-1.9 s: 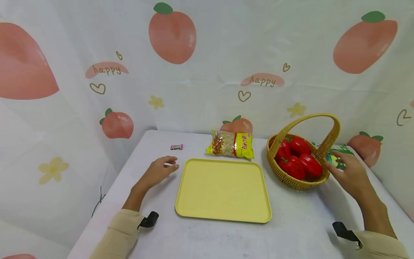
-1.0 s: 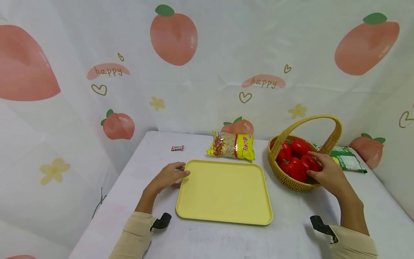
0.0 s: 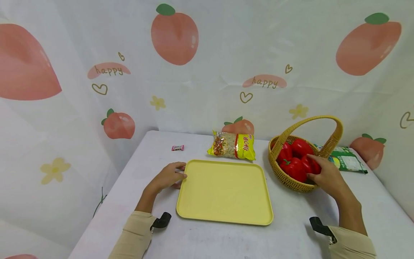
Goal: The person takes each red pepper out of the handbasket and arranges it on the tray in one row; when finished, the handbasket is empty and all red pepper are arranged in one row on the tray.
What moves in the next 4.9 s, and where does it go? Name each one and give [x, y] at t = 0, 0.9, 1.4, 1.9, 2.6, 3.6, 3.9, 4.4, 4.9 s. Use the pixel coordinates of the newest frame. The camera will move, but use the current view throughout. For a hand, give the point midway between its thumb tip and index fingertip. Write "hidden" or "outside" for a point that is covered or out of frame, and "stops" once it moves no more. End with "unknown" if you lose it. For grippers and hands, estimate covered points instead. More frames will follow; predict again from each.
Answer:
red bell pepper: [311, 165] [315, 160] [314, 159] [303, 161] [259, 166] [216, 166] [207, 167] [199, 167] [194, 167]
right hand: [308, 167] [317, 159] [317, 158] [305, 164] [261, 168] [215, 168] [207, 169] [199, 169] [194, 168]

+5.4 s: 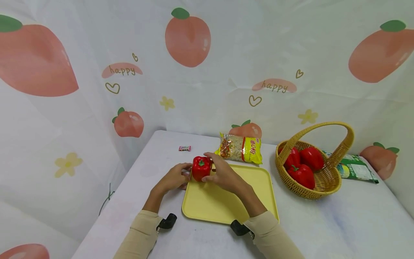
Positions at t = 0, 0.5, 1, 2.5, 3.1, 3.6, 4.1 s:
right hand: [201, 168] [200, 169] [203, 168] [273, 158] [300, 159] [303, 165] [299, 169]

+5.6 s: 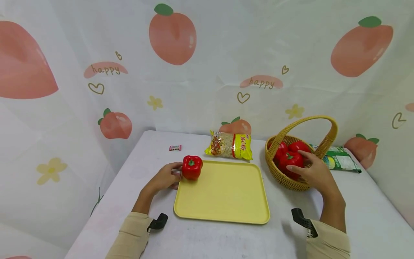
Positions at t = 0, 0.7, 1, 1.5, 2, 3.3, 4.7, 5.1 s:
red bell pepper: [292, 163] [294, 154] [283, 154] [258, 156] [238, 159] [213, 169] stops
right hand: [294, 159] [301, 151] [289, 151] [262, 154] [241, 158] [214, 168] stops

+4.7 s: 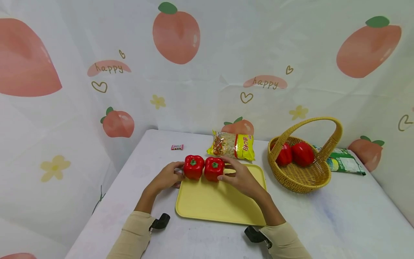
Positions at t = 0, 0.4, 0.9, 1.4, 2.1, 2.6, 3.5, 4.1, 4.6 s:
right hand: [216, 168] [217, 168] [229, 165] [267, 163] [304, 146] [303, 142] [299, 146] [296, 152] [299, 151]

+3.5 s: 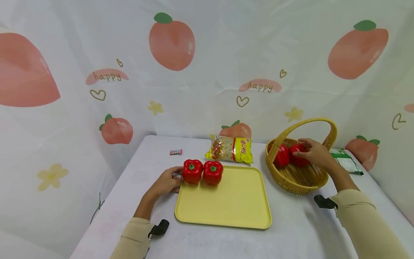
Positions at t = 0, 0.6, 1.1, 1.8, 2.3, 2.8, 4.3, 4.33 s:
red bell pepper: [299, 155] [298, 156] [300, 156] [302, 157] [289, 160] [266, 167] [236, 174] [236, 174]
right hand: [296, 147] [293, 153] [296, 152] [305, 153] [296, 160] [271, 166] [238, 174] [238, 173]

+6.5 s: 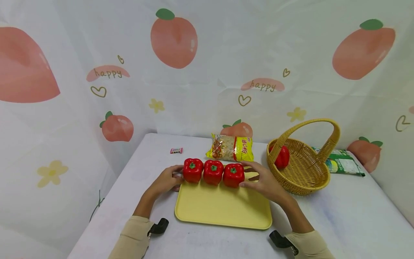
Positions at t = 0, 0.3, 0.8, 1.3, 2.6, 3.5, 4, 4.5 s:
red bell pepper: [281, 157] [281, 157] [281, 157] [281, 157] [281, 158] [281, 158] [282, 157] [291, 156]
right hand: [238, 174] [246, 170] [279, 159] [294, 142] [284, 148] [281, 151] [281, 148] [293, 150]

